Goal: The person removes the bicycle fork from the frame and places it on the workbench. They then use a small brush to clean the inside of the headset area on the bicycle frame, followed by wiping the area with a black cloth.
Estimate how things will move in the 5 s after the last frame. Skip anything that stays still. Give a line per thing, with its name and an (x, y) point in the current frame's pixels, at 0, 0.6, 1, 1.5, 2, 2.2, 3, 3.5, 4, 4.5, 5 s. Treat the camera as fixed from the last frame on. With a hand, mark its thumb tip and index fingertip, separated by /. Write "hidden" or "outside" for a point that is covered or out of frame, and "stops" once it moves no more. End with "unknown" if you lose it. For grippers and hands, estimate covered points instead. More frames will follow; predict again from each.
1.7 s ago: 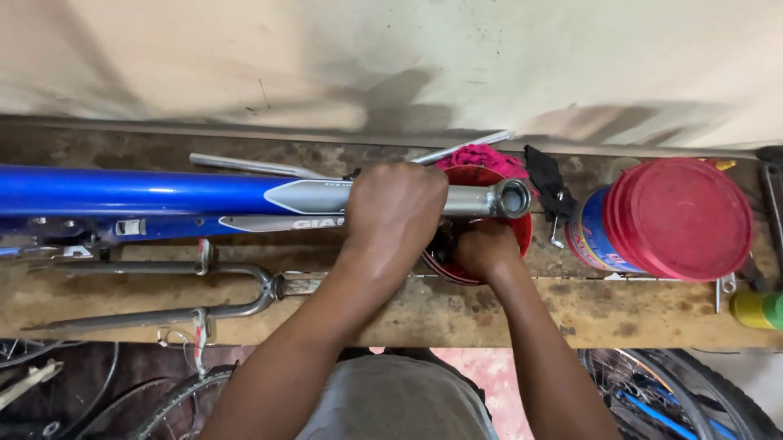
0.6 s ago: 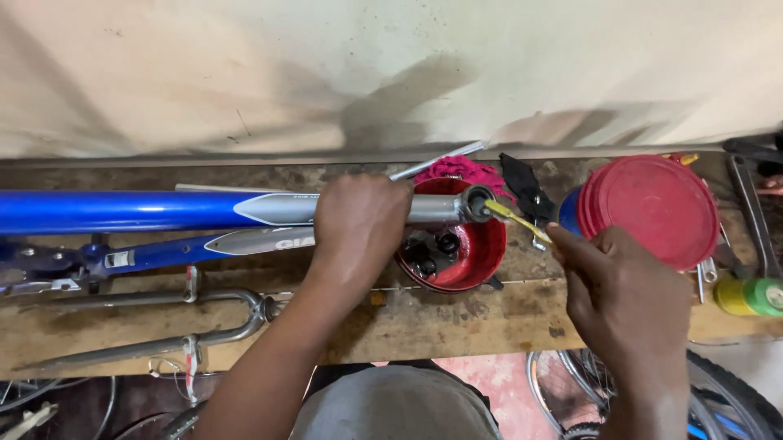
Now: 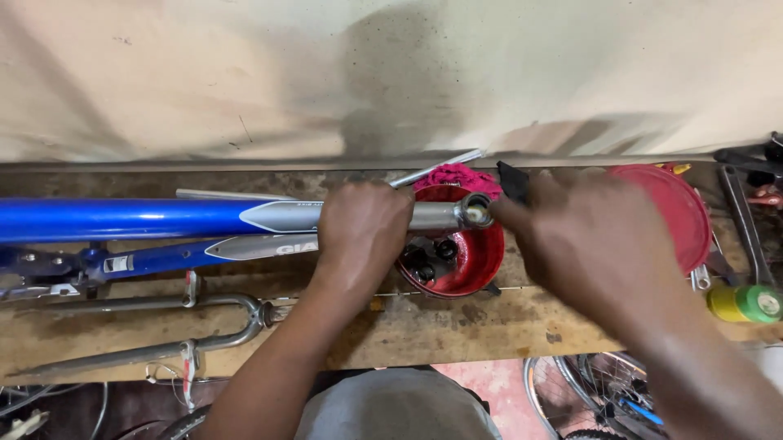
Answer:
yellow toothbrush: (492, 216) (522, 200) (529, 207) (528, 208) (531, 212) (532, 209) (532, 226) (521, 234) (510, 223) (504, 213) (511, 202)
right hand: (530, 208)/(506, 203) (543, 193)/(542, 187) (558, 203)/(554, 190) (552, 201)/(551, 197) (554, 210)/(551, 196) (557, 208)/(556, 202) (550, 229)/(557, 249) (540, 237)/(543, 258) (524, 223)/(516, 220) (518, 217)/(519, 215) (520, 200)/(521, 194)

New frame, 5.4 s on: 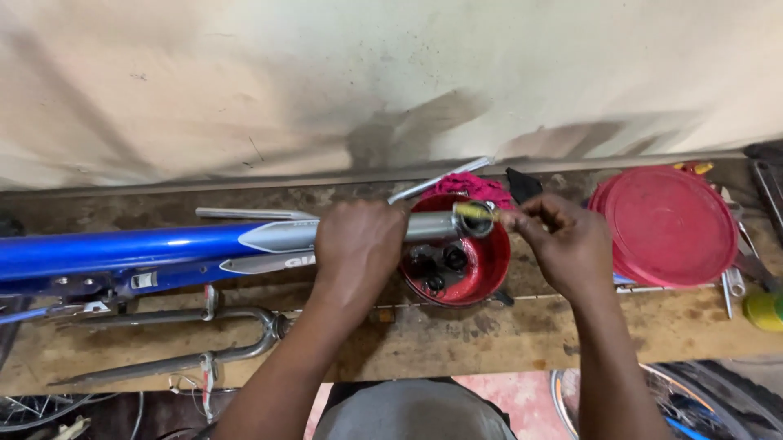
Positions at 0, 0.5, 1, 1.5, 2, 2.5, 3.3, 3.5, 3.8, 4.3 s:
blue and silver bicycle frame: (243, 238) (241, 239) (241, 246) (240, 249) (239, 250) (241, 246) (241, 245) (243, 245) (249, 264) (241, 244)
yellow toothbrush: (499, 216) (509, 236) (518, 246) (519, 234) (514, 221) (506, 218) (519, 230) (507, 240) (507, 233) (518, 246)
left hand: (380, 225)/(386, 235) (377, 225)/(383, 243) (375, 226)/(382, 237) (380, 230)/(387, 231) (381, 229)/(388, 232) (379, 229)/(389, 233) (371, 220)/(383, 237) (373, 220)/(385, 232) (381, 220)/(387, 222) (378, 209)/(385, 218)
right hand: (513, 221)/(512, 220) (517, 235)/(527, 244) (527, 244)/(532, 252) (532, 238)/(534, 240) (524, 224)/(525, 231) (509, 219)/(516, 214) (526, 226)/(535, 239) (519, 237)/(530, 253) (519, 242)/(521, 246) (529, 256)/(530, 263)

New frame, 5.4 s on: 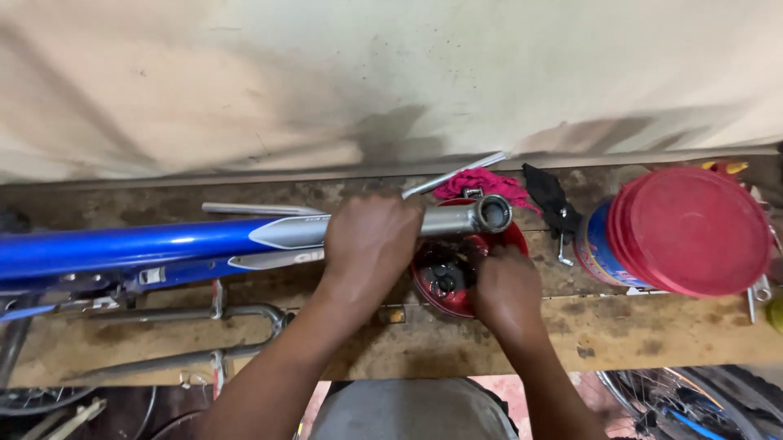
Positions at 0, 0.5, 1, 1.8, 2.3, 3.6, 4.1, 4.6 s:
yellow toothbrush: hidden hidden hidden (551, 264) (560, 261) (551, 253) (537, 249) (552, 240)
left hand: (401, 214)/(400, 229) (400, 232)/(398, 247) (399, 237)/(402, 249) (399, 228)/(402, 250) (395, 235)/(398, 252) (402, 234)/(404, 245) (400, 228)/(402, 243) (395, 232)/(399, 243)
right hand: (473, 288)/(481, 277) (482, 262)/(487, 253) (467, 263)/(473, 256) (579, 302)/(560, 266) (585, 303)/(572, 267) (571, 283)/(565, 268) (554, 269)/(545, 261) (570, 269)/(563, 256)

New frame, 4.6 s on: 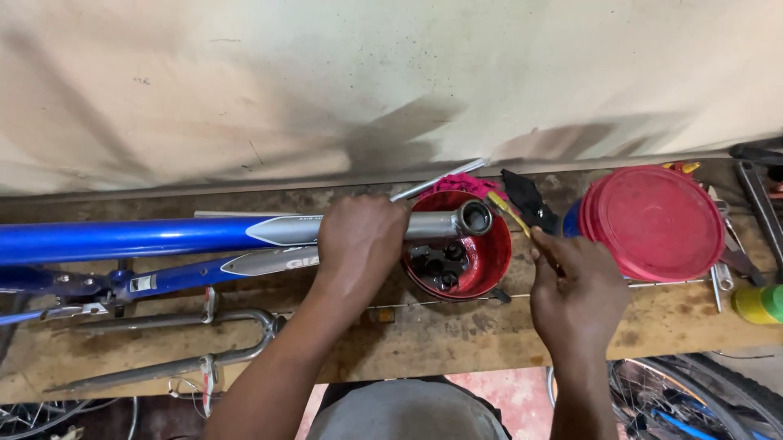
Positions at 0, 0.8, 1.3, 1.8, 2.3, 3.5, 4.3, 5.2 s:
yellow toothbrush: (522, 225) (507, 246) (513, 238) (522, 223) (522, 226) (516, 233) (524, 238) (506, 231)
right hand: (540, 250)/(533, 238) (527, 281)/(515, 260) (550, 263)/(535, 262) (540, 231)/(541, 226) (538, 236)/(541, 225) (525, 250)/(526, 238) (538, 253)/(539, 247) (517, 247)/(518, 236)

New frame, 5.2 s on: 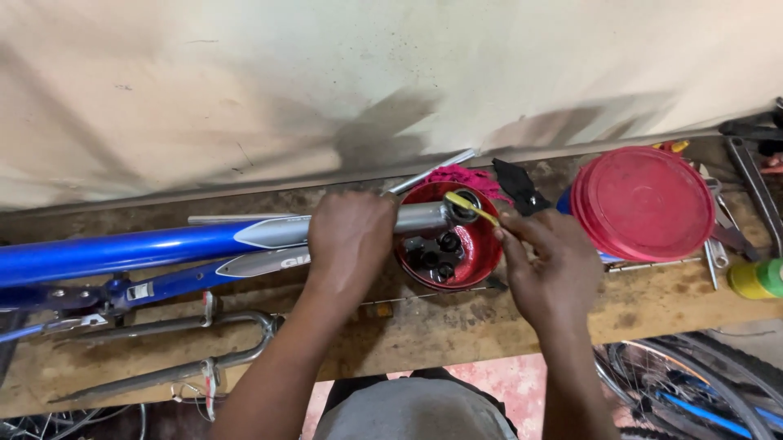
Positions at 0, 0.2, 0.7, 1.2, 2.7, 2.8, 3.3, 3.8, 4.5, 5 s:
yellow toothbrush: (489, 218) (488, 217) (484, 209) (495, 236) (439, 269) (439, 274) stops
left hand: (373, 221)/(376, 230) (373, 220)/(378, 228) (373, 218)/(377, 227) (365, 212)/(375, 234) (373, 214)/(376, 225) (375, 212)/(379, 223) (376, 206)/(380, 221) (371, 204)/(380, 215) (372, 209)/(378, 216) (370, 217)/(374, 229)
right hand: (503, 233)/(502, 222) (501, 232)/(496, 220) (502, 220)/(496, 215) (509, 246)/(514, 244) (447, 254)/(451, 257) (445, 259)/(450, 258) (447, 257)/(450, 255) (449, 256)/(459, 247) (473, 225)/(481, 218) (510, 195)/(522, 184)

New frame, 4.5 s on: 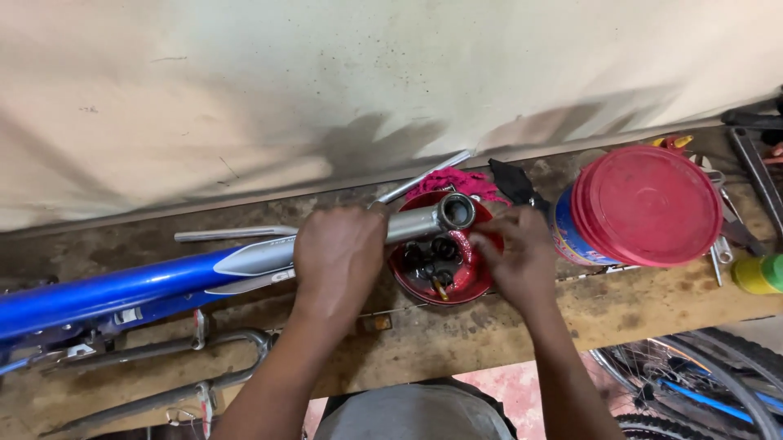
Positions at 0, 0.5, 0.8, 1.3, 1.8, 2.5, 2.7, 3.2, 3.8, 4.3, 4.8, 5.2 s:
blue and silver bicycle frame: (219, 266) (217, 262) (217, 257) (214, 257) (215, 261) (225, 271) (231, 270) (233, 266) (231, 270) stops
black cloth: (515, 185) (514, 174) (497, 177) (526, 213) (547, 251) (487, 273) (493, 264) (453, 302) (434, 295) (425, 292) (439, 286) (444, 283)
left hand: (364, 229)/(371, 234) (362, 238)/(366, 249) (362, 238)/(367, 248) (360, 240)/(362, 250) (362, 247)/(363, 256) (365, 251)/(371, 260) (369, 253)/(372, 260) (369, 250)/(372, 257) (369, 249)/(372, 259) (369, 249)/(373, 261) (368, 253)/(373, 263) (367, 255)/(373, 266)
right hand: (471, 238)/(479, 230) (508, 196)/(520, 184) (513, 185)/(519, 180) (566, 182)/(550, 204) (604, 221)/(562, 214) (491, 253)/(470, 237) (491, 261)/(474, 247) (474, 290)/(465, 267) (460, 266)/(462, 262) (446, 257)/(460, 257) (473, 256)/(476, 251) (480, 242)/(489, 243)

